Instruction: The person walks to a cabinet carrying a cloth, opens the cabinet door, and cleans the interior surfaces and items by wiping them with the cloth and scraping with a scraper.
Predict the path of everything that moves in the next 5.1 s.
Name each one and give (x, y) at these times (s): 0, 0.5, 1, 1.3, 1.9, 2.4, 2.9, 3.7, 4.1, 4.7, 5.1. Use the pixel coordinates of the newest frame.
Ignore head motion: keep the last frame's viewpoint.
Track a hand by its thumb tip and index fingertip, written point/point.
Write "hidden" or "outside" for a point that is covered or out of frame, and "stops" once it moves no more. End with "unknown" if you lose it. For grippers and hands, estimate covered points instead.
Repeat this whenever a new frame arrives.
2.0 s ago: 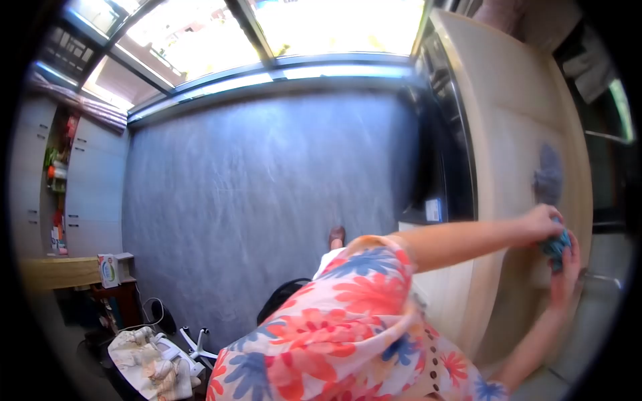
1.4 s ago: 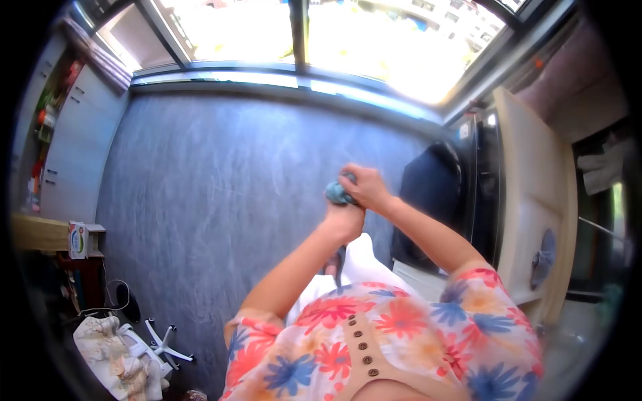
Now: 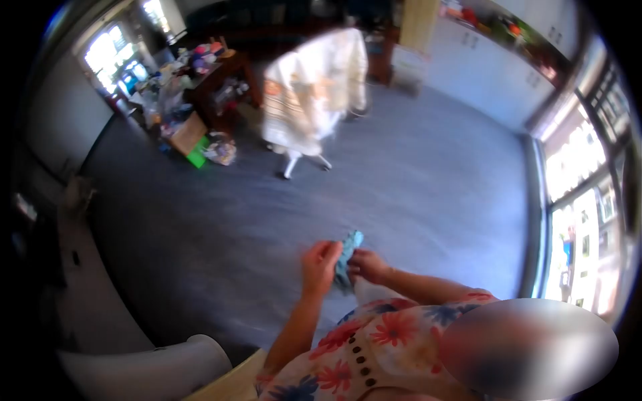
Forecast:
teal cleaning cloth: (347, 259) (187, 229) (145, 161) (113, 154) (101, 140) (93, 138) (95, 127) (93, 113) (103, 98) (108, 85) (117, 71)
left hand: (337, 247)/(338, 250) (216, 232)/(222, 227) (142, 174)/(148, 175) (109, 170)/(114, 170) (96, 156)/(98, 154) (82, 149)/(82, 149) (88, 135)/(88, 134) (86, 119)/(87, 120) (96, 100)/(97, 101) (104, 89)/(104, 89) (116, 78)/(117, 79)
right hand: (347, 254)/(344, 253) (191, 227)/(191, 232) (141, 169)/(139, 169) (104, 156)/(101, 156) (95, 140)/(95, 139) (99, 130)/(99, 133) (101, 120)/(102, 121) (98, 106)/(99, 106) (102, 95)/(103, 96) (106, 84)/(107, 84) (116, 73)/(116, 73)

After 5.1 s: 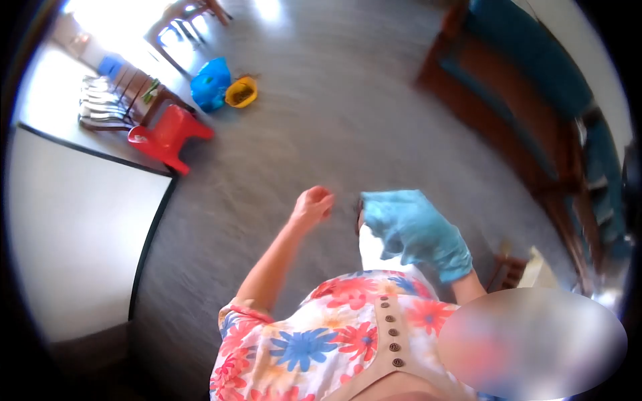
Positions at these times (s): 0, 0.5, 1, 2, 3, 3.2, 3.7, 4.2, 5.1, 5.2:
teal cleaning cloth: (413, 231) (315, 28) outside outside outside outside outside outside outside outside
left hand: (332, 201)/(330, 203) (254, 130)/(254, 133) (308, 19)/(312, 21) outside outside outside outside outside (154, 10)/(154, 11) (152, 12)/(152, 14)
right hand: (394, 230)/(388, 221) (308, 32)/(304, 31) outside outside outside outside outside outside outside outside

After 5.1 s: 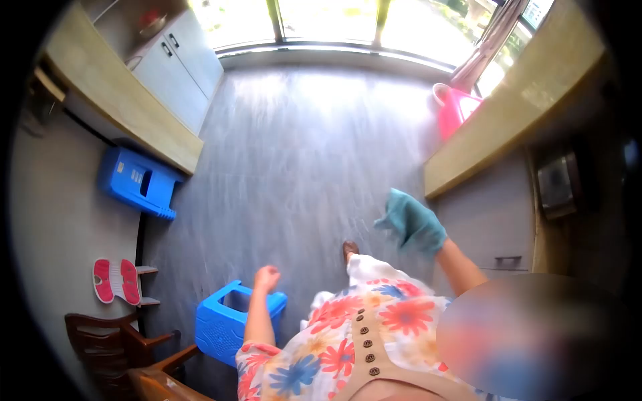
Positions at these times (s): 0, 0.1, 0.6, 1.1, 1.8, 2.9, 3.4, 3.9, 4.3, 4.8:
teal cleaning cloth: (411, 221) (385, 179) (294, 64) (268, 15) (241, 8) (244, 18) (233, 33) (215, 40) (203, 46) (209, 52)
grey cabinet door: (171, 86) (171, 86) (171, 86) (171, 86) (169, 86) (182, 96) (177, 93) stops
left hand: (277, 275)/(275, 272) (262, 274)/(261, 271) (204, 187)/(204, 186) (211, 90)/(210, 92) (169, 48)/(167, 50) (190, 71)/(183, 80) (201, 55)/(203, 64) (207, 31)/(207, 37) (200, 45)/(202, 49) (207, 51)/(208, 55)
right hand: (400, 218)/(392, 198) (371, 180)/(361, 162) (286, 72)/(280, 63) (266, 20)/(260, 17) (238, 12)/(234, 11) (238, 21)/(237, 21) (228, 33)/(228, 36) (218, 44)/(217, 48) (177, 35)/(175, 37) (183, 35)/(181, 35)

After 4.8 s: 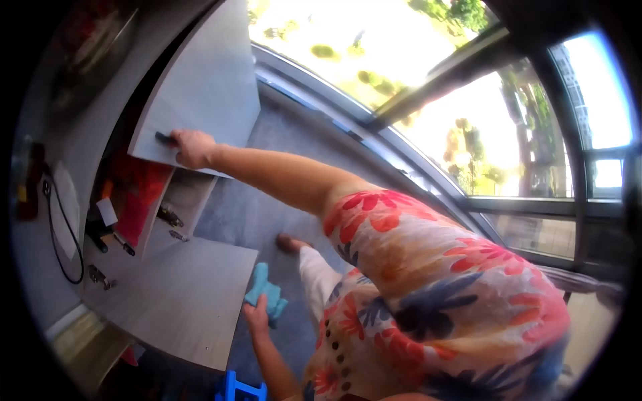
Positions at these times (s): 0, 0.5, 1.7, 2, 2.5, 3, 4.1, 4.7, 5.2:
teal cleaning cloth: (265, 293) (266, 238) (270, 262) (272, 262) (244, 249) (251, 249) (244, 228) (229, 240) (235, 243)
grey cabinet door: (206, 95) (261, 91) (311, 66) stops
thin wire loop: (183, 193) (183, 193) (183, 193) (183, 193) (183, 193) hidden (177, 205) (208, 212) (236, 226)
left hand: (262, 294)/(260, 290) (259, 244)/(256, 240) (264, 273)/(253, 273) (269, 269)/(260, 271) (256, 263)/(251, 267) (264, 251)/(265, 259) (255, 236)/(254, 239) (242, 245)/(237, 243) (247, 244)/(243, 243)
right hand: (181, 157)/(176, 142) (318, 127)/(314, 121) (356, 142)/(351, 136) (385, 221)/(378, 217) (376, 236)/(380, 239) (344, 263)/(345, 265) (200, 208)/(195, 209) (227, 213)/(223, 215) (224, 224)/(225, 223)

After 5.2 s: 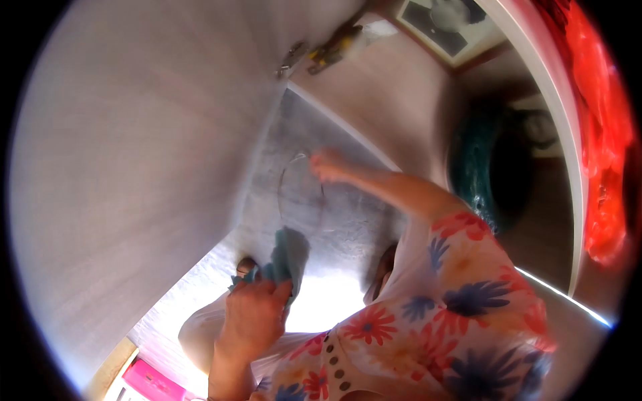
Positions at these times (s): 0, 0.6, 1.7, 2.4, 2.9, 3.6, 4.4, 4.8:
teal cleaning cloth: (284, 261) (304, 233) (356, 99) (342, 95) (415, 74) (393, 128) (399, 126) (388, 100)
left hand: (279, 303)/(285, 293) (295, 253)/(284, 226) (308, 186)/(307, 175) (304, 174)/(304, 164) (292, 184)/(292, 172) (304, 167)/(305, 157) (331, 100)/(331, 95) (316, 74)/(317, 68)
right hand: (311, 170)/(312, 172) (312, 157)/(310, 161) (336, 129)/(331, 109) (339, 131)/(331, 115) (410, 91)/(417, 79) (378, 159)/(384, 136) (434, 96)/(415, 97) (393, 118)/(395, 108)

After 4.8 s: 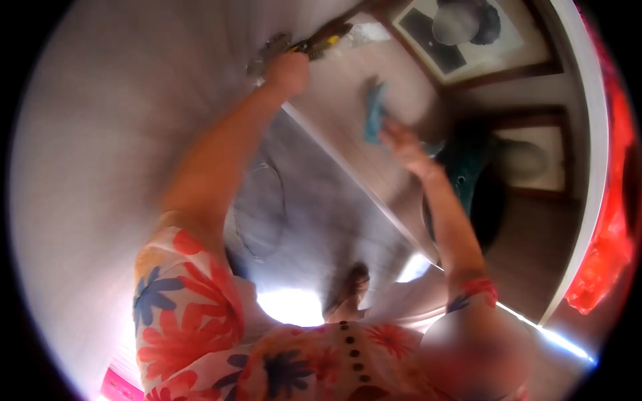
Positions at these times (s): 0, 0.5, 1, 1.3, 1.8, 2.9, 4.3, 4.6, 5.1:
teal cleaning cloth: (376, 112) (372, 123) (373, 123) (373, 123) hidden (374, 125) stops
claw hammer with dark handle: (323, 34) (337, 19) (338, 17) (337, 19) (338, 24) (345, 22) (369, 90) (337, 125) (293, 203)
left hand: (296, 70)/(298, 63) (308, 50)/(306, 44) (308, 48)/(307, 50) (312, 50)/(310, 51) (319, 67)/(306, 54) (324, 62)/(316, 51) (322, 143)/(313, 134) (323, 206)/(315, 194) (230, 234)/(227, 225)
right hand: (380, 134)/(382, 122) (356, 153)/(363, 134) stops

